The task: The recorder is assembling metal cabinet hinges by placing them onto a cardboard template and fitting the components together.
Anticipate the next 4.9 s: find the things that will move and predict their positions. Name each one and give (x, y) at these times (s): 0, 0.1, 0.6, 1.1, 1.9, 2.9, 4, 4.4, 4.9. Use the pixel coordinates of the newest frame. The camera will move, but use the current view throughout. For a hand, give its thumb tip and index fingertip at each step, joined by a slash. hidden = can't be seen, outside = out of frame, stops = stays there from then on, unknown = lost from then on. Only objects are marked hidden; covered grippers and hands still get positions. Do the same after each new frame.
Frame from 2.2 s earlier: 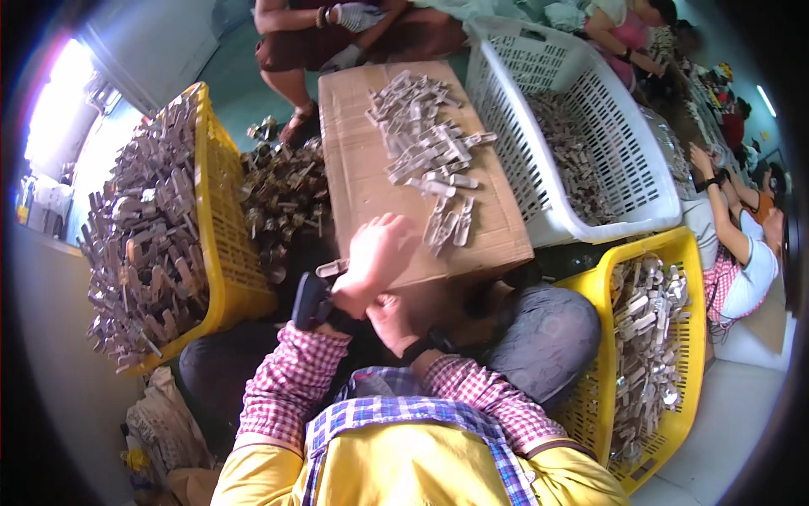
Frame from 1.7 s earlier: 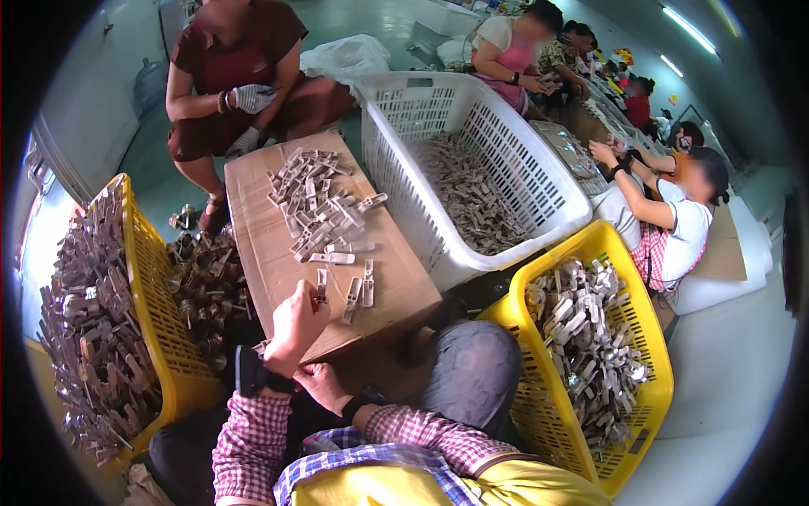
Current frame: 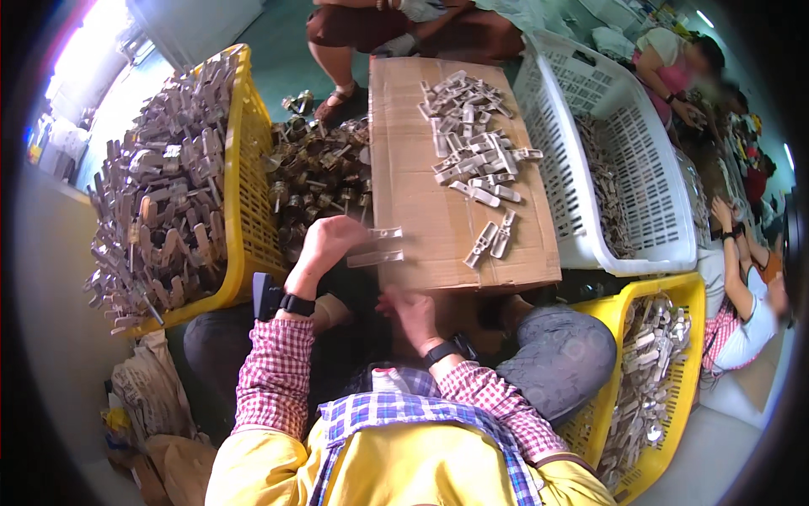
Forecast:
metal hinge clip: (482, 244) (482, 244) (482, 244) (461, 231) (373, 211) stops
metal hinge clip: (503, 234) (503, 234) (503, 234) (503, 234) (503, 234) (506, 237) (374, 190) stops
left hand: (359, 235)/(360, 226) (360, 226)/(364, 208) (455, 230)/(471, 225) (437, 232)/(441, 224) (360, 211)/(360, 208) (497, 251)/(493, 233) (366, 188)/(366, 187) (364, 189)/(364, 189) (359, 190)/(359, 186)
right hand: (389, 288)/(381, 298) (387, 288)/(379, 299) (382, 291)/(374, 298) (388, 289)/(380, 299) (388, 290)/(381, 296) (388, 307)/(386, 295) (388, 290)/(381, 299) stops

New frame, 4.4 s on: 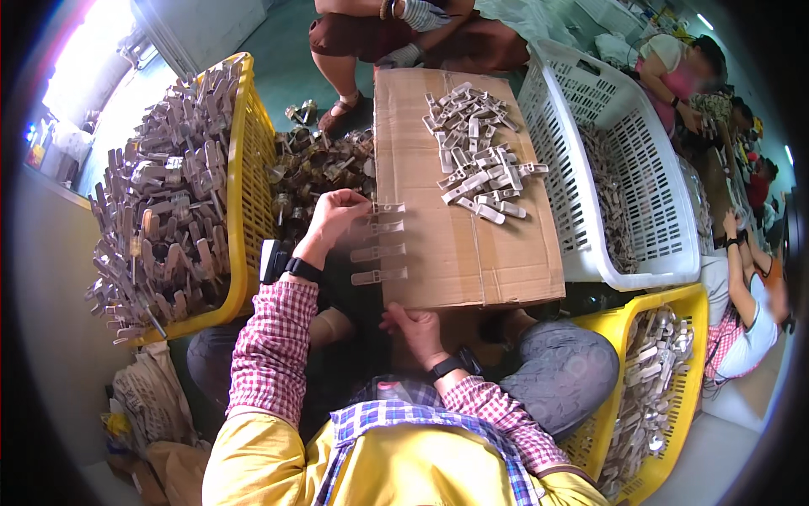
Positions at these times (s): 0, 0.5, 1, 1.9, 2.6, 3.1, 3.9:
metal hinge clip: hidden hidden hidden (485, 171) (374, 186) (375, 188) (376, 196)
metal hinge clip: (480, 210) (480, 210) (480, 210) (480, 210) (480, 210) (480, 210) (505, 212)
left hand: (369, 204)/(370, 204) (365, 205)/(365, 202) (364, 206)/(365, 205) (482, 183)/(483, 170) (360, 182)/(359, 180) (361, 186)/(361, 184) (496, 231)/(502, 225)

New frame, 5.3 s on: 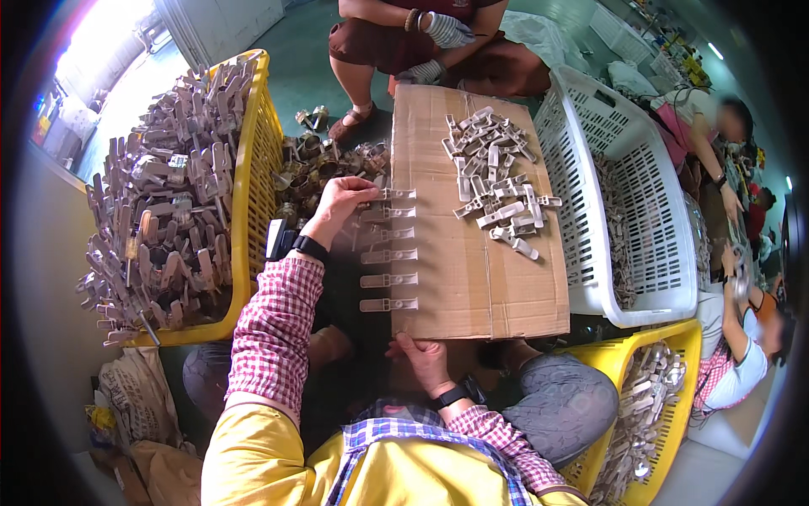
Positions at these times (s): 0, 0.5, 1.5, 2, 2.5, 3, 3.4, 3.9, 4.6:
round metal hub with rod: hidden (344, 185) (319, 206) (302, 222) (404, 294) (402, 297) (406, 294) (395, 301) (410, 270)
left hand: (376, 189)/(378, 188) (343, 196)/(345, 197) (366, 251)/(364, 241) (303, 262)/(303, 243) (398, 324)/(401, 312) (399, 326)/(402, 316) (399, 331)/(402, 318) (399, 326)/(395, 317) (409, 306)/(413, 264)
right hand: (400, 338)/(393, 341) (403, 341)/(399, 345) (395, 342)/(387, 345) (411, 346)/(401, 351) (402, 346)/(394, 355) (404, 343)/(395, 348) (408, 319)/(398, 330) (404, 325)/(415, 272) (412, 282)/(407, 261)

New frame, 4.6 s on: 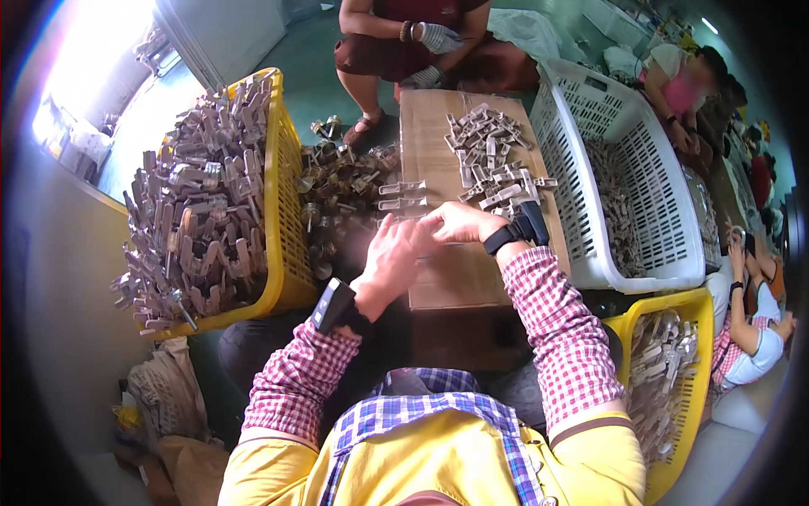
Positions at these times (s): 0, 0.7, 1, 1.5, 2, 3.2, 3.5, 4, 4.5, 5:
round metal hub with rod: (423, 235) (432, 206) (432, 198) (430, 199) (447, 195) (418, 162) (411, 155) (423, 127) (403, 119) (407, 107)
left hand: (424, 266)/(426, 229) (428, 230)/(432, 191) (439, 217)/(434, 186) (431, 222)/(442, 171) (431, 209)/(438, 172) (426, 172)/(427, 148) (414, 151)/(410, 142) (422, 139)/(428, 117) (411, 105)/(405, 91) (409, 120)/(402, 92)
right hand: (426, 244)/(421, 230) (426, 232)/(426, 197) (428, 220)/(431, 172) (428, 202)/(424, 171) (469, 137)/(472, 123) (420, 170)/(410, 156) (421, 162)/(417, 135) (419, 120)/(417, 117) (416, 125)/(415, 100) (408, 119)/(407, 86)

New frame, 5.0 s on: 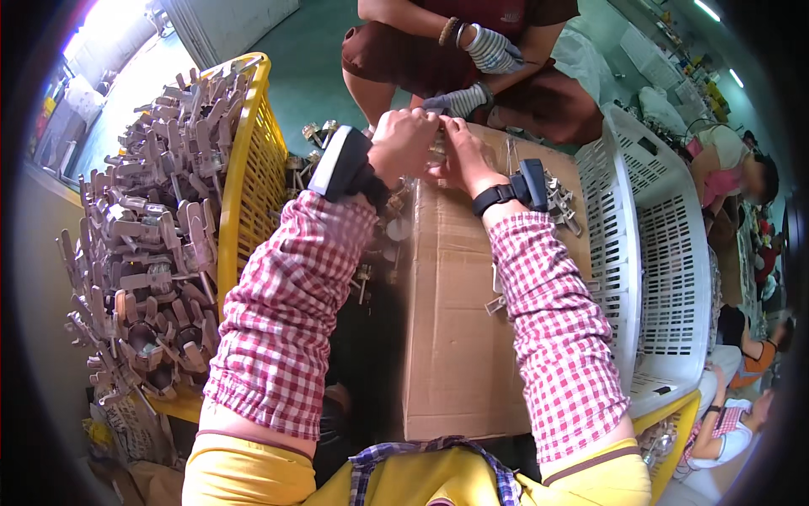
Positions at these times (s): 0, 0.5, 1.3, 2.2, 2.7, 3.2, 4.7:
round metal hub with rod: (434, 152) (421, 283) (421, 215) (426, 193) hidden hidden (420, 212)
left hand: (433, 172)/(430, 127) (418, 334)/(421, 252) (433, 228)/(431, 192) (434, 198)/(434, 147) (411, 185)/(429, 139) (422, 185)/(431, 142) (454, 131)/(446, 134)
right hand: (431, 170)/(440, 120) (427, 311)/(431, 257) (434, 243)/(429, 203) (436, 191)/(443, 152) (432, 189)/(433, 137) (434, 190)/(436, 140) (438, 246)/(456, 209)

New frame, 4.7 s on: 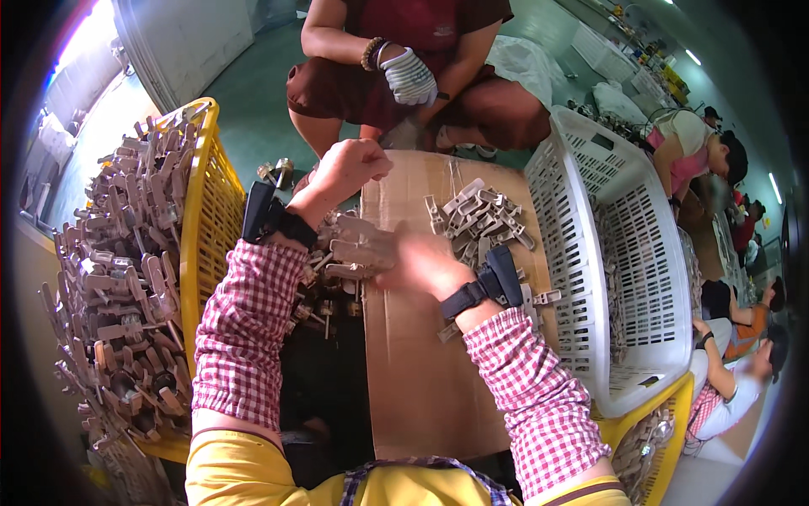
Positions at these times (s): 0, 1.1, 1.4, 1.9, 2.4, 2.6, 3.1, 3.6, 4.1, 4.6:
round metal hub with rod: (364, 250) (372, 244) (351, 247) (315, 488) outside outside outside hidden hidden hidden
left hand: (388, 166)/(381, 169) (361, 294)/(379, 281) (333, 306)/(347, 292) outside/(311, 450) outside outside outside/(505, 504) (513, 502)/(513, 491) (453, 492)/(440, 486) (425, 478)/(441, 474)
right hand: (385, 282)/(401, 243) (386, 271)/(405, 241) (368, 276)/(378, 242) outside/(321, 437) outside outside outside (644, 437)/(630, 421) (459, 182)/(445, 199) (438, 201)/(439, 206)

